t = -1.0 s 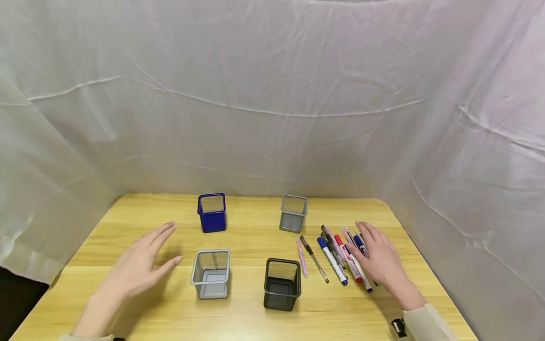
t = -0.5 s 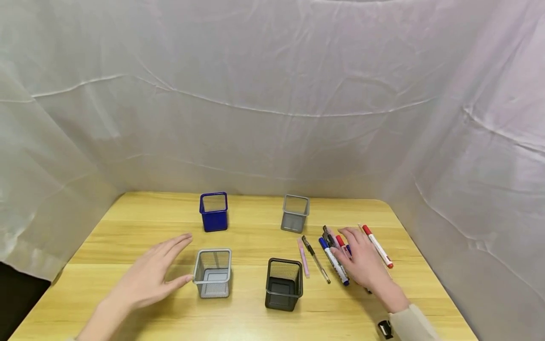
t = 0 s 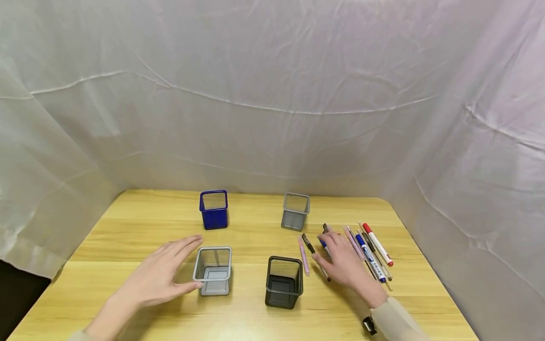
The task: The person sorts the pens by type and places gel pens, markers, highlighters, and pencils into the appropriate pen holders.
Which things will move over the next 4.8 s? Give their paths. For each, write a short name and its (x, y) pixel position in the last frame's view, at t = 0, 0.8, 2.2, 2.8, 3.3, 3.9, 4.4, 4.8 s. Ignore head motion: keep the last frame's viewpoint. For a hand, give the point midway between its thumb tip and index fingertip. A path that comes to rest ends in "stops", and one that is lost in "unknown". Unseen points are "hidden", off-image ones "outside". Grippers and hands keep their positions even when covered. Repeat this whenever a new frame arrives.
pink highlighter: (304, 255) (302, 252) (300, 248) (301, 242) (301, 232) (303, 220) (287, 222) (271, 233)
right hand: (317, 245) (304, 250) (304, 247) (304, 244) (306, 237) (304, 226) (288, 228) (269, 233)

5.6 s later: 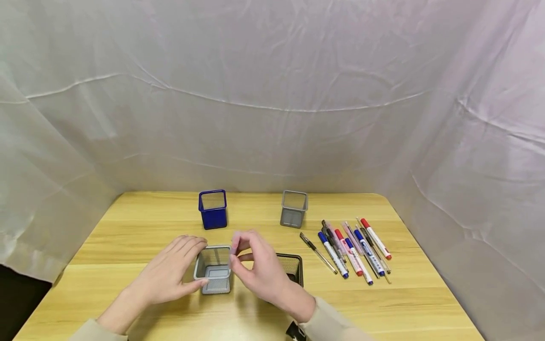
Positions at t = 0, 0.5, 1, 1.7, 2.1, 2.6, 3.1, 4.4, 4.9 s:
pink highlighter: (235, 247) (223, 260) (223, 270) stops
right hand: (234, 252) (223, 266) (223, 272) (224, 273) (226, 268) (241, 258) (272, 244) (331, 226) (335, 229)

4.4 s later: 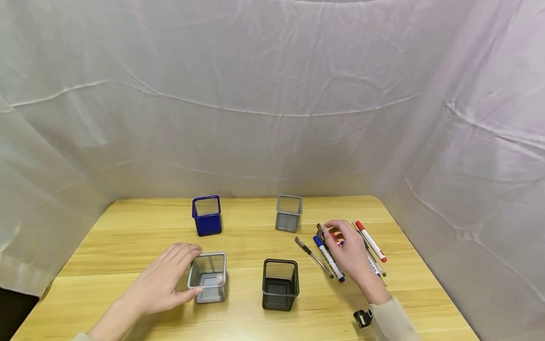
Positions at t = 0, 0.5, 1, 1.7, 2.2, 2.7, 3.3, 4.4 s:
pink highlighter: (326, 234) (326, 234) (326, 234) (324, 233) (324, 230) (323, 231) (323, 229) (308, 224)
right hand: (326, 229) (330, 232) (329, 231) (326, 228) (326, 227) (325, 227) (322, 219) (312, 207)

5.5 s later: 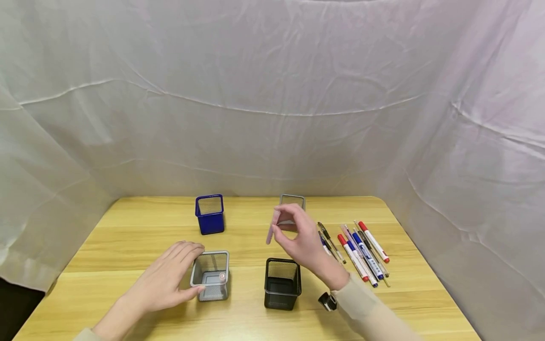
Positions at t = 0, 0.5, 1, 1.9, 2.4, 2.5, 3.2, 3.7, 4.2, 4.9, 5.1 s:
pink highlighter: (272, 227) (248, 236) (232, 247) (223, 267) (223, 272) (223, 272) (214, 275) stops
right hand: (275, 219) (253, 231) (236, 243) (223, 267) (224, 269) (223, 268) (231, 260) (252, 248) (278, 236) (315, 228) (325, 226)

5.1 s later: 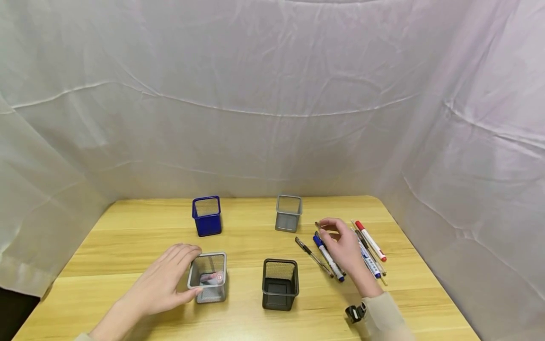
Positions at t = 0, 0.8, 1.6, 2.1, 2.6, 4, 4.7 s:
pink highlighter: hidden hidden (342, 230) (340, 232) (341, 234) (329, 227) (311, 221)
right hand: (322, 226) (342, 225) (342, 225) (338, 227) (337, 230) (325, 217) (309, 214)

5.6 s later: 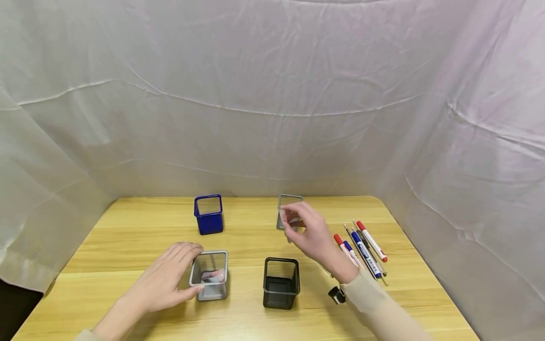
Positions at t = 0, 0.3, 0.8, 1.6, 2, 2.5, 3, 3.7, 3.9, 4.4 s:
pink highlighter: (285, 224) (276, 227) (258, 235) (234, 250) (224, 258) (221, 266) (220, 268) stops
right hand: (284, 217) (274, 219) (259, 227) (237, 246) (229, 255) (226, 264) (225, 265) (226, 262) (231, 260) (250, 250)

